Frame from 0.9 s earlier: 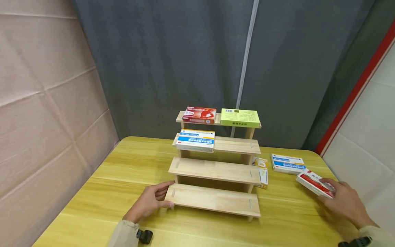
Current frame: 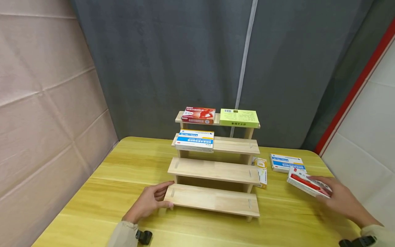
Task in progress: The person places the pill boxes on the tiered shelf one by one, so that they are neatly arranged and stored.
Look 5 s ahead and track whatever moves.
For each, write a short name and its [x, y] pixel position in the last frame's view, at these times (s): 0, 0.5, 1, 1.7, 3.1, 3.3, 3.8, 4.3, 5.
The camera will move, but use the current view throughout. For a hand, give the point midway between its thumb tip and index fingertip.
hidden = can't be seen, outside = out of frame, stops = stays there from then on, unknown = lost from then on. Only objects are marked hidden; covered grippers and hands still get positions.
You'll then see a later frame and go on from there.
white and red pill box: [309, 184] [305, 184] [300, 177] [298, 175] [294, 165] [293, 164] [290, 160] [286, 157] [278, 153]
right hand: [314, 188] [308, 192] [305, 184] [302, 180] [298, 171] [298, 170] [295, 165] [290, 163] [282, 159]

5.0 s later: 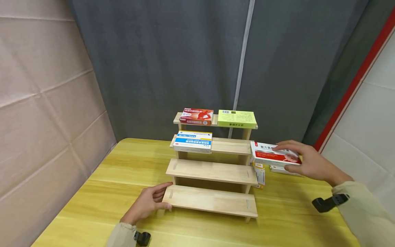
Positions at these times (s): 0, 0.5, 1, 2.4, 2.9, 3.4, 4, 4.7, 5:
white and red pill box: [275, 154] [267, 151] [260, 148] [239, 145] stops
right hand: [279, 160] [271, 157] [264, 153] [244, 149] [243, 148] [244, 148] [262, 152] [262, 165] [259, 170]

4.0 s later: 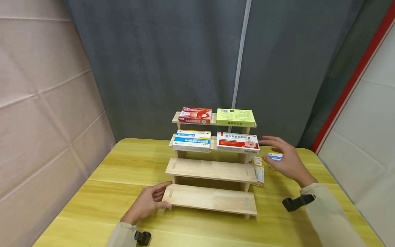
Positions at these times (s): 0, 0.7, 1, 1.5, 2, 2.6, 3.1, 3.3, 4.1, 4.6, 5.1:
white and yellow vitamin D box: [259, 172] [259, 172] [259, 172] [259, 174] [258, 174] [262, 175] [268, 180] [271, 181] [276, 181] [279, 182] [280, 179]
white and blue pill box: [278, 160] [278, 160] [278, 160] [278, 160] [278, 160] [290, 161] [284, 161] stops
right hand: [261, 150] [261, 163] [258, 168] [255, 167] [255, 166] [264, 174] [270, 182] [271, 183] [278, 183] [281, 184] [284, 181]

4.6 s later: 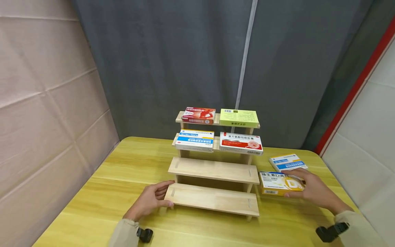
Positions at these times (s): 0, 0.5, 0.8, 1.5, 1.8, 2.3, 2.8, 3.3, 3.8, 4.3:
white and yellow vitamin D box: [281, 184] [283, 181] [284, 178] [281, 176] [278, 176] [269, 175] [260, 174] [252, 174] [245, 175] [236, 174]
right hand: [284, 186] [287, 183] [287, 179] [283, 179] [280, 178] [271, 178] [262, 176] [254, 177] [247, 176] [238, 177]

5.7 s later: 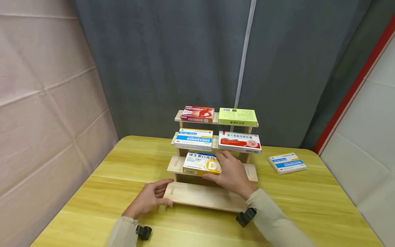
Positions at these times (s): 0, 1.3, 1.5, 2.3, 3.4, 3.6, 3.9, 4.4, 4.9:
white and yellow vitamin D box: [202, 165] [191, 165] stops
right hand: [208, 167] [196, 165] [195, 165] [215, 168] [263, 166] [269, 163] [276, 161] [269, 161] [278, 169]

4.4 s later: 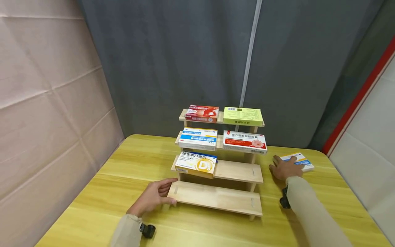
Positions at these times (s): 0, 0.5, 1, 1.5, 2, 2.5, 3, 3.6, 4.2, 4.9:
white and blue pill box: [296, 163] [287, 162] [287, 163] [287, 165] [289, 167] [290, 171] [289, 174] [292, 177] [294, 176] [290, 175]
right hand: [275, 161] [284, 169] [287, 170] [287, 170] [292, 173] [295, 179] [294, 182] stops

